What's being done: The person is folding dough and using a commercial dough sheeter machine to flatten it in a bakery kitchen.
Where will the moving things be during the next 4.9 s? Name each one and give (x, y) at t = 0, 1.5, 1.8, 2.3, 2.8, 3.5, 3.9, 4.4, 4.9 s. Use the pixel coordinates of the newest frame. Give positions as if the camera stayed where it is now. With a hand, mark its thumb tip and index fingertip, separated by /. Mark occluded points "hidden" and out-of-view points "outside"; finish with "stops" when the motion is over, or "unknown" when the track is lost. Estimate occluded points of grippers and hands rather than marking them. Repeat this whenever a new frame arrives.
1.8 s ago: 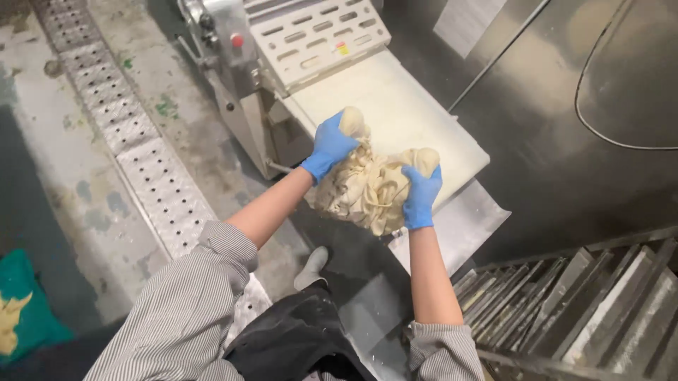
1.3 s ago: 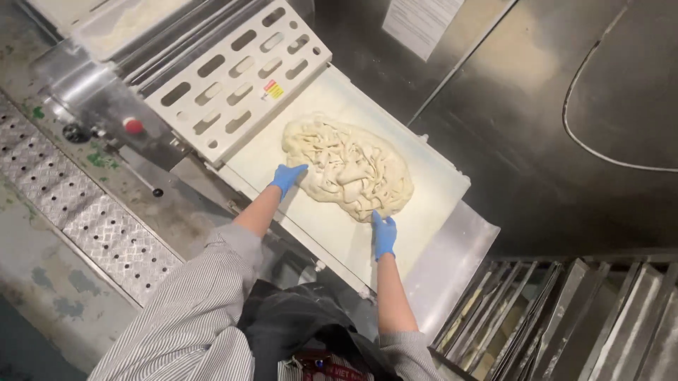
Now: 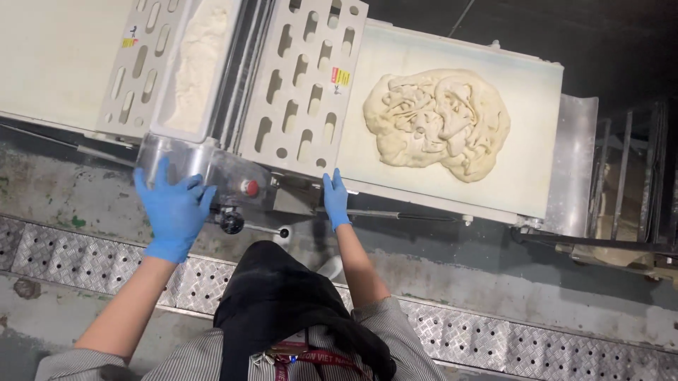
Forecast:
thickness lever with large black knob: (230, 222) (230, 222) (230, 222) (75, 201) (68, 201) (82, 194) (55, 196) (139, 215) (135, 208)
metal control bar with small black end knobs: (249, 225) (237, 224) (226, 226) (179, 228) (179, 228) (197, 222) (215, 221) (240, 228) (202, 214)
left hand: (219, 195)/(210, 195) (197, 237)/(187, 202) (182, 229)/(179, 206) (106, 183)/(124, 187) (101, 186)/(116, 191) (117, 181)/(128, 189) (100, 179)/(110, 186) (159, 228)/(185, 203) (172, 206)/(196, 198)
right hand: (331, 178)/(344, 169) (352, 173)/(354, 174) (352, 175)/(352, 172) (346, 170)/(349, 169) (347, 171)/(353, 171) (276, 231)/(283, 233) (272, 236)/(280, 228) (285, 235)/(292, 220) (244, 134)/(247, 101)

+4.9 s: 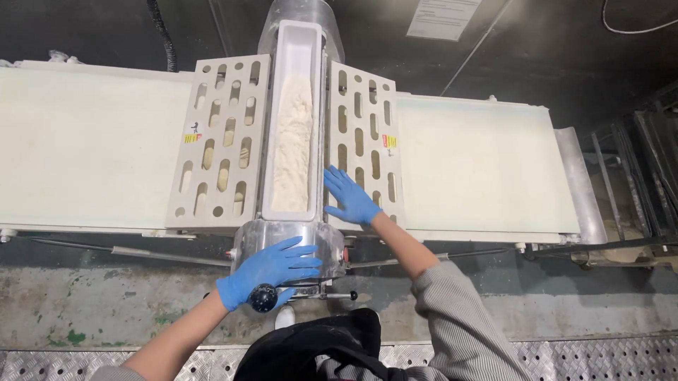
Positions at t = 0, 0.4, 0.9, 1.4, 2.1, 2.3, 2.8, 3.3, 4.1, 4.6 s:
thickness lever with large black knob: (264, 297) (259, 299) (259, 301) (310, 303) (311, 302) (312, 302) (316, 302) (317, 300) (315, 300) (327, 301)
metal control bar with small black end knobs: (302, 295) (302, 295) (314, 297) (319, 314) (327, 308) (327, 307) (311, 308) (301, 308) (300, 308) (275, 305)
left hand: (293, 289)/(318, 275) (289, 287)/(313, 272) (295, 296)/(318, 276) (317, 312)/(336, 296) (317, 309)/(332, 299) (317, 308)/(333, 298) (317, 313)/(332, 301) (316, 309)/(324, 300) (316, 308)/(325, 299) (331, 310)/(328, 300)
right hand: (327, 207)/(326, 176) (332, 160)/(343, 135) (355, 272)/(364, 263) (338, 305)/(341, 302) (344, 299)/(346, 299) (345, 298)/(346, 300) (345, 300)/(347, 300) (345, 301)/(346, 299) (343, 302)/(345, 299) (338, 317)/(347, 286)

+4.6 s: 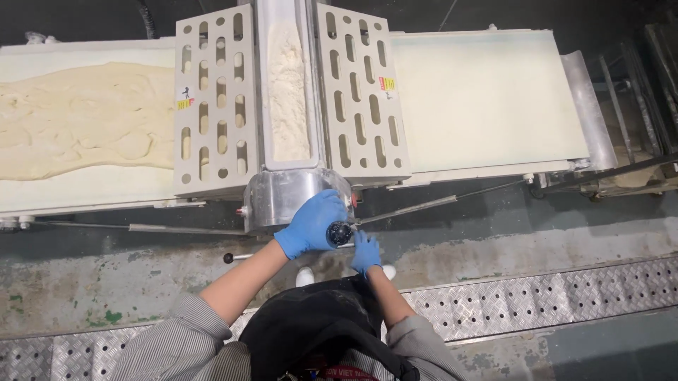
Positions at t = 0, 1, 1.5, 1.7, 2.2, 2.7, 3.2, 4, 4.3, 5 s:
pale dough: (85, 121) (85, 121) (85, 121) (85, 121) (85, 121) (85, 121) (85, 121) (476, 99) (490, 98) (517, 89)
metal control bar with small black end knobs: (291, 251) hidden hidden hidden (312, 260) (312, 260) (312, 260) (312, 260) (312, 260) hidden
left hand: (343, 239)/(339, 230) (559, 179)/(552, 181) (523, 131)/(511, 138) (499, 147)/(490, 130) (524, 159)/(523, 142) (532, 160)/(523, 140) (401, 234)/(391, 243) (344, 236)/(345, 244) (376, 230)/(377, 229) (536, 83)/(523, 81)
right hand: (352, 257)/(357, 228) outside (548, 327)/(545, 323) (585, 269)/(580, 271) (556, 130)/(562, 123) (564, 100)/(560, 102) (557, 95)/(565, 96) (498, 107)/(498, 85) (516, 117)/(517, 96) (577, 94)/(560, 91)

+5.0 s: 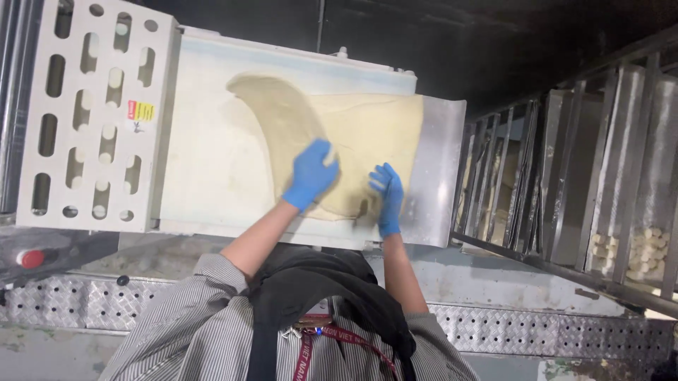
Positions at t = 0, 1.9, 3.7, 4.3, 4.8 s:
pale dough: (339, 150) (239, 93) (99, 187) stops
metal control bar with small black end knobs: hidden hidden (72, 276) (87, 263) (90, 254)
right hand: (394, 178)/(387, 166) (307, 123)/(313, 114) (171, 209)/(190, 194) (187, 209)/(194, 200) (181, 199)/(191, 189)

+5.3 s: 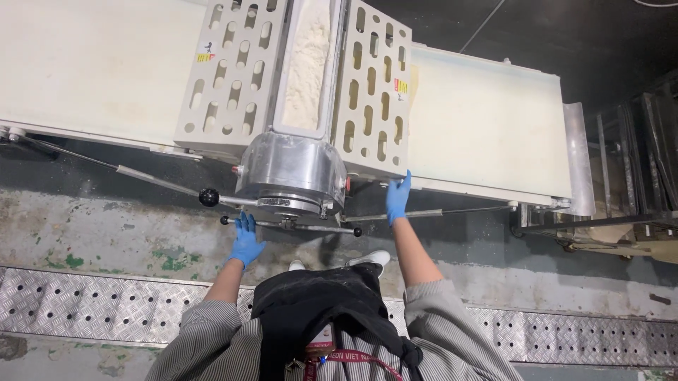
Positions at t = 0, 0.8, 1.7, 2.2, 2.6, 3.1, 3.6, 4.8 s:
thickness lever with large black knob: (210, 198) (198, 202) (291, 195) (290, 199) (286, 201) (305, 206) (322, 207) (319, 210)
metal control bar with small black end knobs: (290, 225) (280, 230) (304, 233) (303, 236) (297, 236) (301, 234) (295, 234) (290, 234)
left hand: (267, 243)/(250, 212) (181, 182)/(187, 197) (308, 208)/(327, 188) (309, 205)/(328, 189) (303, 197)/(320, 185) (322, 198)/(327, 190) (334, 216)/(336, 212) (329, 222)/(337, 213)
right hand: (392, 178)/(398, 170) (330, 238)/(335, 236) (324, 253)/(332, 223) (325, 254)/(330, 225) (327, 255)/(331, 225) (333, 246)/(337, 234) (337, 238)/(338, 236) (338, 236)/(339, 235)

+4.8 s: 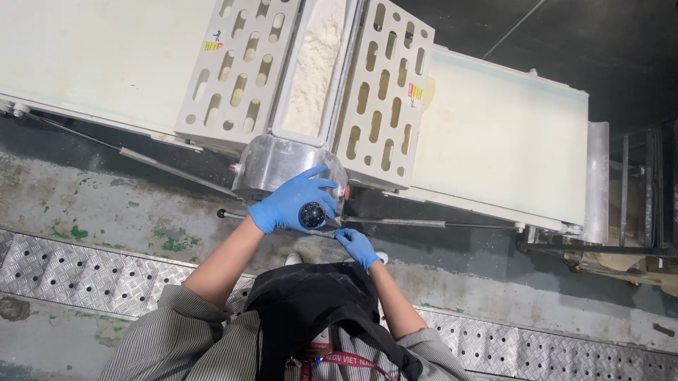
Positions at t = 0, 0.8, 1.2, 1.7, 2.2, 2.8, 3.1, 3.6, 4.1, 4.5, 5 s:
thickness lever with large black knob: (312, 216) (311, 215) (312, 214) (330, 223) (328, 223) (328, 222) (328, 222) (328, 222) (327, 222) (328, 222) (335, 221)
metal control bar with small black end knobs: (288, 228) (287, 227) (287, 227) (276, 226) (275, 227) (275, 225) (274, 226) (273, 225) (274, 225) (273, 224) (281, 225)
right hand: (336, 235)/(338, 234) (336, 237)/(337, 234) (335, 240)/(337, 235) (323, 255)/(332, 225) (323, 252)/(330, 225) (323, 252)/(332, 225) (323, 252)/(332, 225) (323, 252)/(332, 225) (323, 251)/(332, 224) (323, 251)/(331, 224) (330, 243)/(335, 238)

